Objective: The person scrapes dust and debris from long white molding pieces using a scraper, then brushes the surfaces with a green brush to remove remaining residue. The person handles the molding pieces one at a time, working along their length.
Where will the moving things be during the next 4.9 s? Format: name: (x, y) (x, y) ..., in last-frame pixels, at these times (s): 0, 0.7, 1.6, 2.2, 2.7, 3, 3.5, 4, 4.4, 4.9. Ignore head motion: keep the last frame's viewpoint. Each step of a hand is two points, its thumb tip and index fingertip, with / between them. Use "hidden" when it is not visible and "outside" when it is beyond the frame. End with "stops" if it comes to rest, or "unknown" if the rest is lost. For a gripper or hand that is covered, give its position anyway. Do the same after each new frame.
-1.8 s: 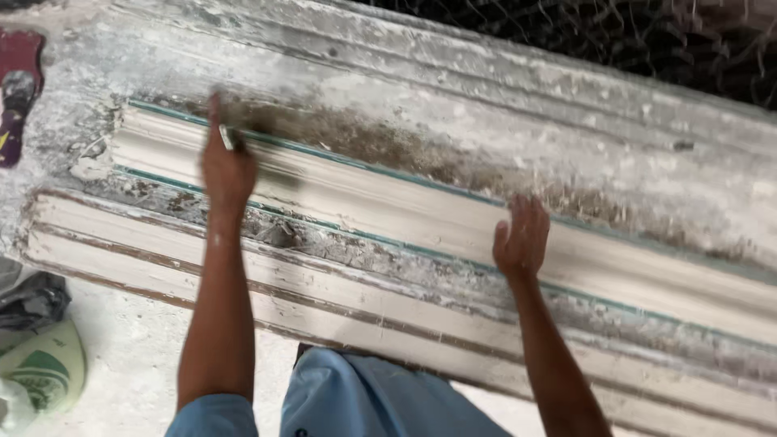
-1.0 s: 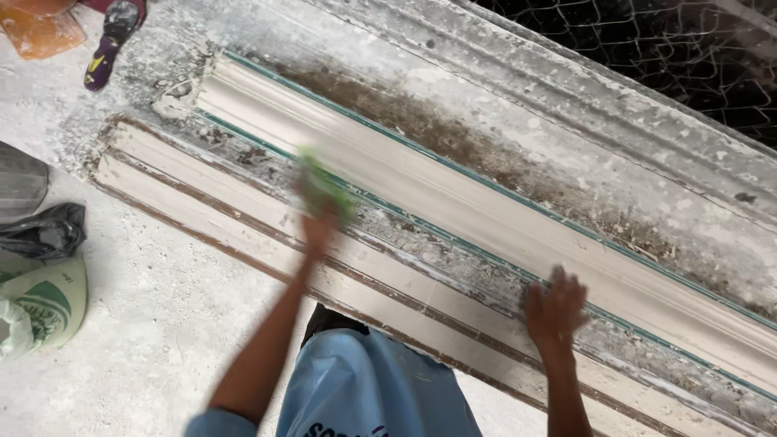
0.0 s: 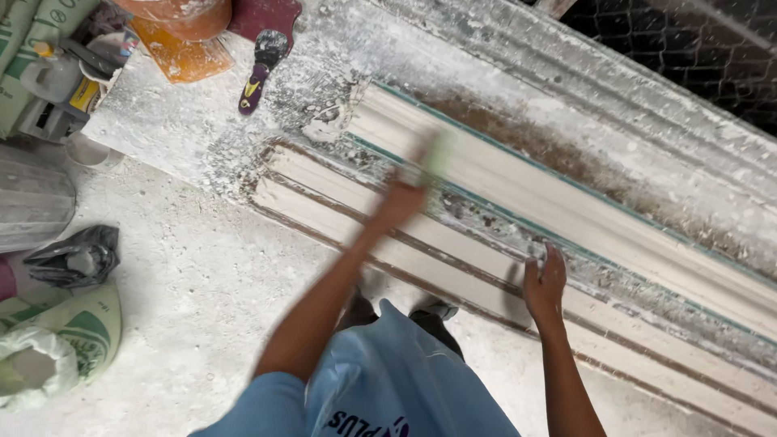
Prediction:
green hand brush: (433, 164) (357, 142) (386, 172) (525, 284) (719, 384) (526, 213) (653, 264) (729, 334) (600, 175) (688, 210)
left hand: (420, 179)/(423, 135) (344, 166)/(345, 139) (400, 187)/(388, 162) (528, 261)/(542, 231) (715, 397)/(730, 351) (559, 238)/(566, 199) (628, 265)/(626, 231) (726, 333)/(720, 290) (627, 200)/(609, 165) (695, 202)/(682, 180)
right hand: (529, 263)/(546, 249) (530, 303)/(549, 296) (609, 391)/(587, 379) (671, 400)/(651, 387) (707, 420)/(683, 404) outside (769, 384)/(763, 371) (734, 336)/(735, 330) (764, 346)/(763, 340) (752, 347)/(769, 335)

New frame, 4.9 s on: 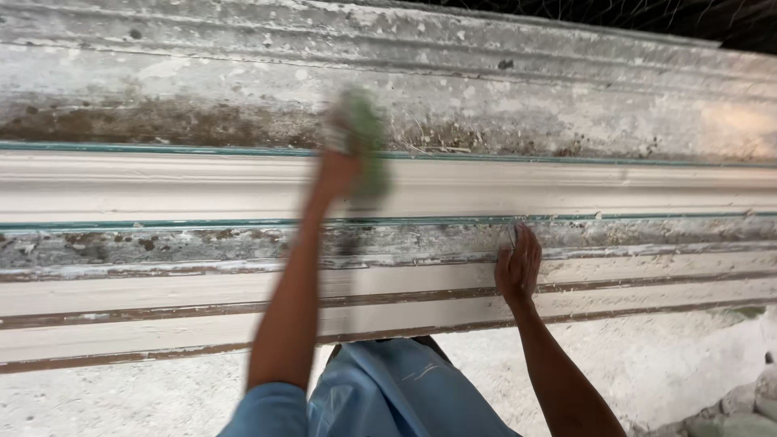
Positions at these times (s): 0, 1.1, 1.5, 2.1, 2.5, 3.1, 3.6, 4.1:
green hand brush: (362, 146) (555, 118) (399, 148) (407, 169) (603, 194) (604, 258) (374, 317) (542, 317)
left hand: (355, 137)/(341, 119) (546, 130)/(524, 101) (394, 123)/(380, 99) (419, 160)/(402, 139) (590, 203)/(575, 178) (622, 282)/(602, 242) (391, 311)/(363, 299) (534, 319)/(543, 296)
right hand: (505, 244)/(517, 224) (497, 258)/(511, 230) (608, 168)/(613, 147) (618, 165)/(608, 152) (625, 170)/(617, 155) (594, 245)/(585, 230) (645, 319)/(642, 312) (640, 340)/(626, 334)

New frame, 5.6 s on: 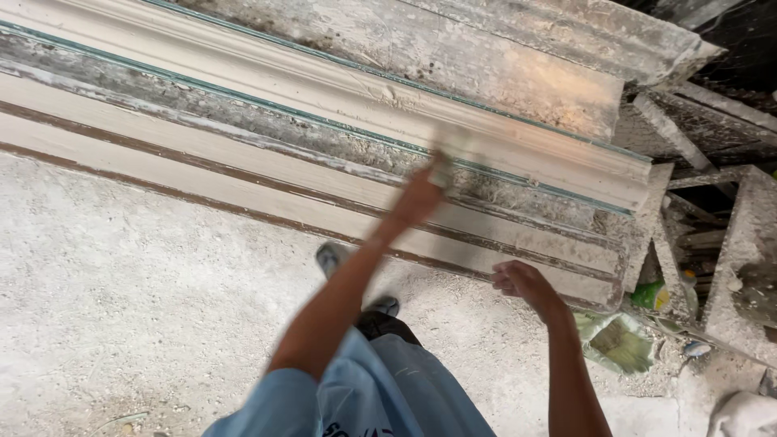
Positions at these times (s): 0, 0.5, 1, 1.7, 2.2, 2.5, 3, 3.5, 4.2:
green hand brush: (447, 160) (462, 190) (139, 71) (218, 53) (326, 20) (378, 47) outside outside outside
left hand: (451, 173)/(456, 134) (465, 190)/(453, 160) (125, 54)/(91, 21) (232, 51)/(205, 28) (328, 15)/outside (386, 52)/(364, 13) outside outside (489, 10)/outside
right hand: (505, 262)/(495, 267) (488, 206)/(497, 201) (473, 190)/(488, 177) (467, 180)/(481, 168) (462, 181)/(476, 170) (459, 177)/(475, 167) (457, 167)/(472, 156) (458, 167)/(474, 157) (463, 179)/(482, 162)

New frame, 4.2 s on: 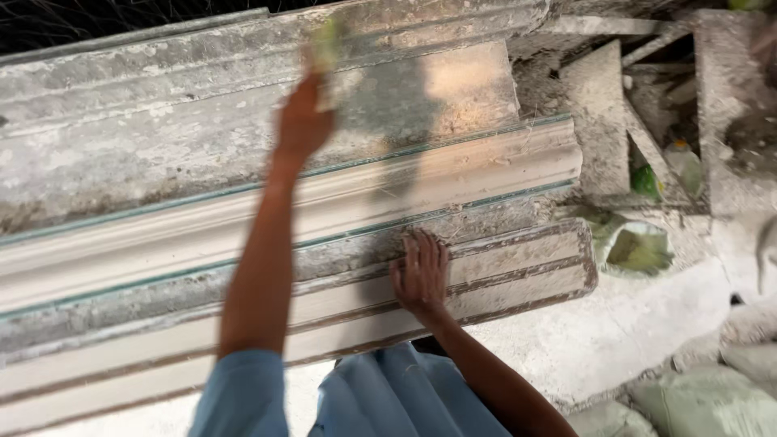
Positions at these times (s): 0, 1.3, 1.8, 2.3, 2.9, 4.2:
green hand brush: (325, 51) (627, 123) (387, 239) (471, 214) (617, 262) (564, 329)
left hand: (335, 94)/(300, 41) (635, 130)/(614, 98) (377, 241)/(338, 234) (468, 237)/(437, 211) (613, 267)/(588, 226) (590, 348)/(569, 322)
right hand: (395, 262)/(408, 234) (599, 128)/(603, 107) (606, 130)/(601, 116) (643, 216)/(621, 218) (677, 231)/(662, 219) (609, 326)/(569, 318)

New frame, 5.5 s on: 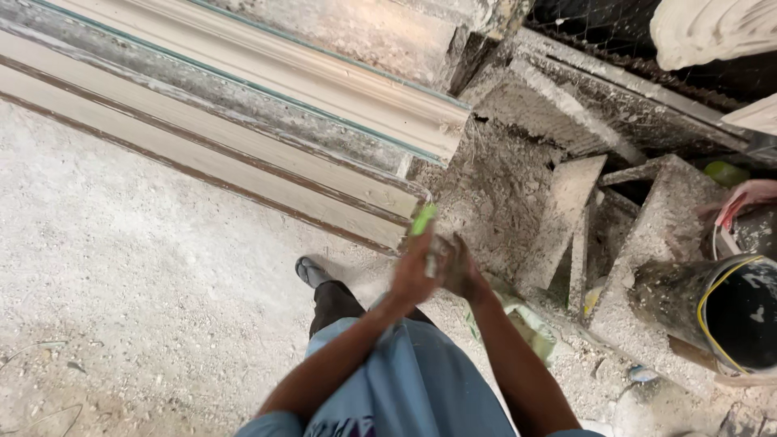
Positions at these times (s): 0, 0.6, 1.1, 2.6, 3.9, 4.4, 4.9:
green hand brush: (424, 231) (368, 136) (317, 43) (457, 52) (108, 229) outside outside
left hand: (438, 250)/(425, 214) (375, 136)/(349, 112) (350, 55)/(325, 37) (459, 63)/(456, 40) (85, 224)/(98, 219) outside outside
right hand: (457, 230)/(443, 232) (483, 187)/(470, 188) (504, 141)/(499, 145) (484, 150)/(496, 150) (130, 165)/(126, 192) outside outside

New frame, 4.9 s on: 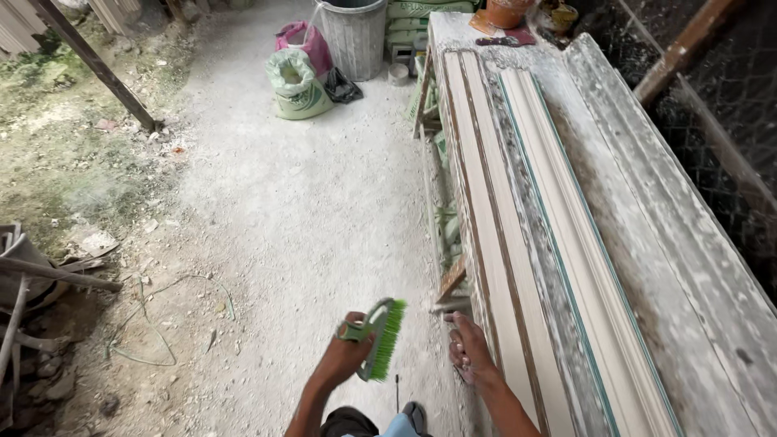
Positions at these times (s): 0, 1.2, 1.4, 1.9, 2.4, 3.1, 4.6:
green hand brush: (379, 339) (605, 71) outside outside hidden hidden hidden
long white molding with teal edges: (577, 237) (577, 237) (577, 237) (577, 237) (577, 237) (577, 237) (590, 220)
left hand: (368, 334)/(367, 321) (473, 112)/(479, 116) (501, 87)/(506, 90) (492, 73)/(506, 66) (500, 51)/(504, 55) (543, 70)/(539, 73) (538, 53)/(524, 58)
right hand: (456, 316)/(443, 319) (633, 69)/(660, 69) outside outside (560, 161)/(548, 164) (561, 154)/(552, 153) (568, 185)/(560, 184)

